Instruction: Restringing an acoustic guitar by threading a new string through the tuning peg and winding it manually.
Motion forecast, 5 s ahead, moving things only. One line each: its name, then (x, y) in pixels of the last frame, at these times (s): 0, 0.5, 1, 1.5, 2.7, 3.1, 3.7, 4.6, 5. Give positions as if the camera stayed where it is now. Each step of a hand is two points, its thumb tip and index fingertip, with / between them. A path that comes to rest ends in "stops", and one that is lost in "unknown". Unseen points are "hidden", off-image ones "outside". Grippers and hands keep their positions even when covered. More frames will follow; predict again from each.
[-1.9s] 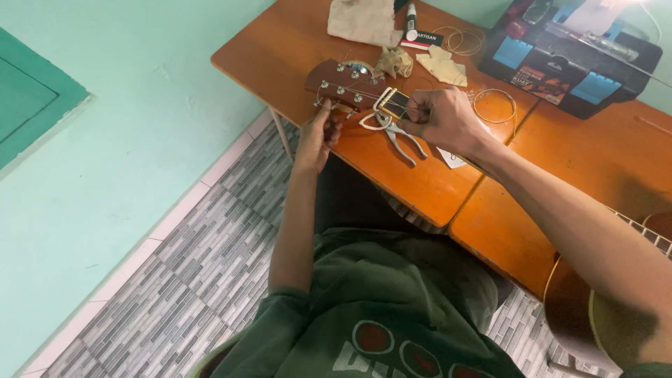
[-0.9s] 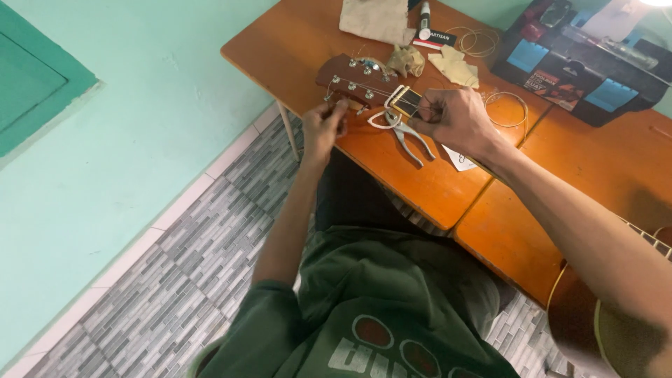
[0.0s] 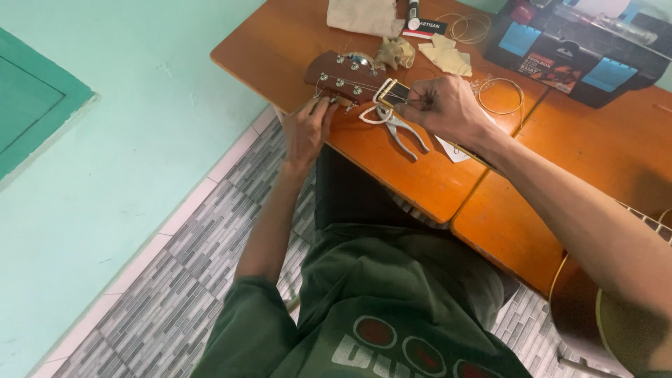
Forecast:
left hand: (337, 104)/(331, 102) (336, 107)/(332, 106) (342, 99)/(338, 115) (333, 92)/(344, 108) (330, 103)/(329, 105) (334, 97)/(336, 109) (335, 95)/(337, 106) (334, 100)/(339, 116) (337, 101)/(339, 115)

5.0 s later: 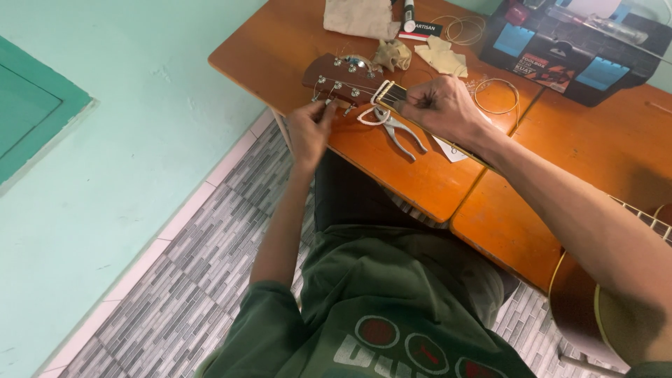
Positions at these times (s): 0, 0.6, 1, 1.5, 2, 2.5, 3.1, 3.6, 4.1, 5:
guitar string: (394, 99) (392, 98) (382, 90) (390, 95) (388, 94) (391, 96) (395, 97) stops
left hand: (336, 104)/(338, 117) (333, 98)/(341, 111) (321, 111)/(325, 102) (332, 96)/(338, 111) (329, 102)/(328, 97) (331, 100)/(338, 109) (336, 100)/(336, 110) (327, 98)/(341, 117) (323, 94)/(337, 111) (340, 101)/(334, 125)

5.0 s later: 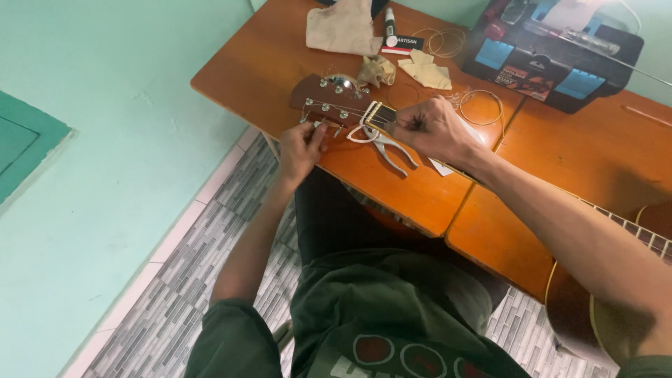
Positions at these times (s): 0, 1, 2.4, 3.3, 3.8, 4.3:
left hand: (326, 123)/(321, 146) (323, 123)/(324, 143) (318, 126)/(320, 135) (320, 123)/(327, 130) (317, 119)/(325, 129) (314, 120)/(325, 144)

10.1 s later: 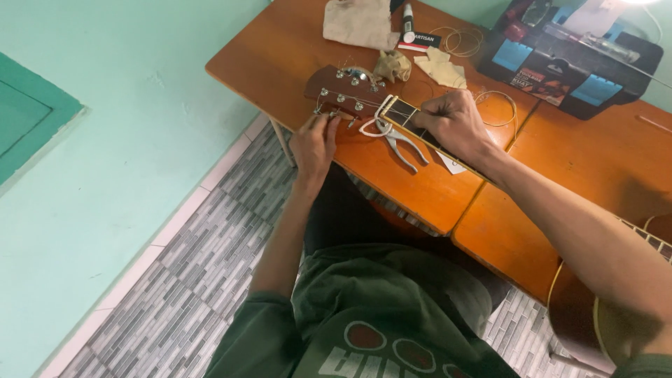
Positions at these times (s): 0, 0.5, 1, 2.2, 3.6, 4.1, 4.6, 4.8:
guitar string: (400, 113) (400, 113) (398, 113) (398, 113) (400, 115) (398, 114) (396, 112) (378, 95)
left hand: (338, 116)/(333, 123) (338, 115)/(332, 124) (336, 114)/(337, 123) (329, 106)/(340, 120) (330, 110)/(341, 124) (330, 110)/(341, 127) (336, 116)/(326, 114) (334, 121)/(330, 113)
right hand: (414, 120)/(437, 137) (413, 120)/(438, 137) (413, 120)/(437, 139) (415, 118)/(437, 136) (415, 120)/(440, 137) (415, 121)/(437, 137) (408, 129)/(427, 143) (385, 93)/(413, 112)

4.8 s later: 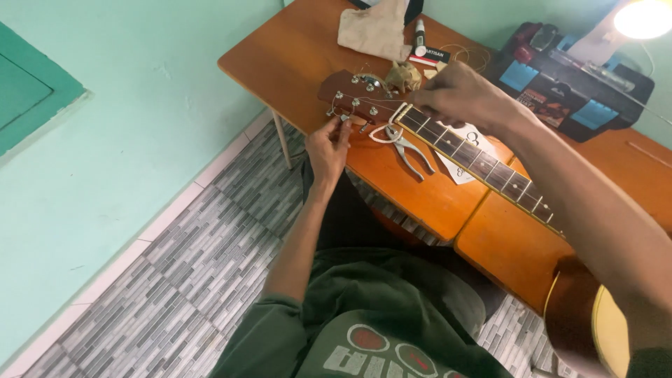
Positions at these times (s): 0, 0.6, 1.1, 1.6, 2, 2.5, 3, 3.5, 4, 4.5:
guitar string: (401, 101) (378, 108) (382, 106) (386, 109) (384, 107) (387, 108) stops
left hand: (351, 123)/(346, 115) (341, 121)/(338, 118) (340, 121)/(338, 113) (341, 117)/(340, 114) (347, 112)/(351, 126) (345, 116)/(351, 127) (345, 122)/(343, 118) (352, 117)/(348, 135) (345, 117)/(354, 128) (344, 113)/(356, 125)
right hand: (407, 99)/(434, 119) (402, 124)/(401, 117) (408, 120)/(395, 119) (405, 121)/(404, 125) (390, 126)/(389, 117) (411, 116)/(400, 114) (402, 111)/(408, 118) (398, 110)/(399, 116) (401, 109)/(404, 117) (403, 110)/(407, 118)

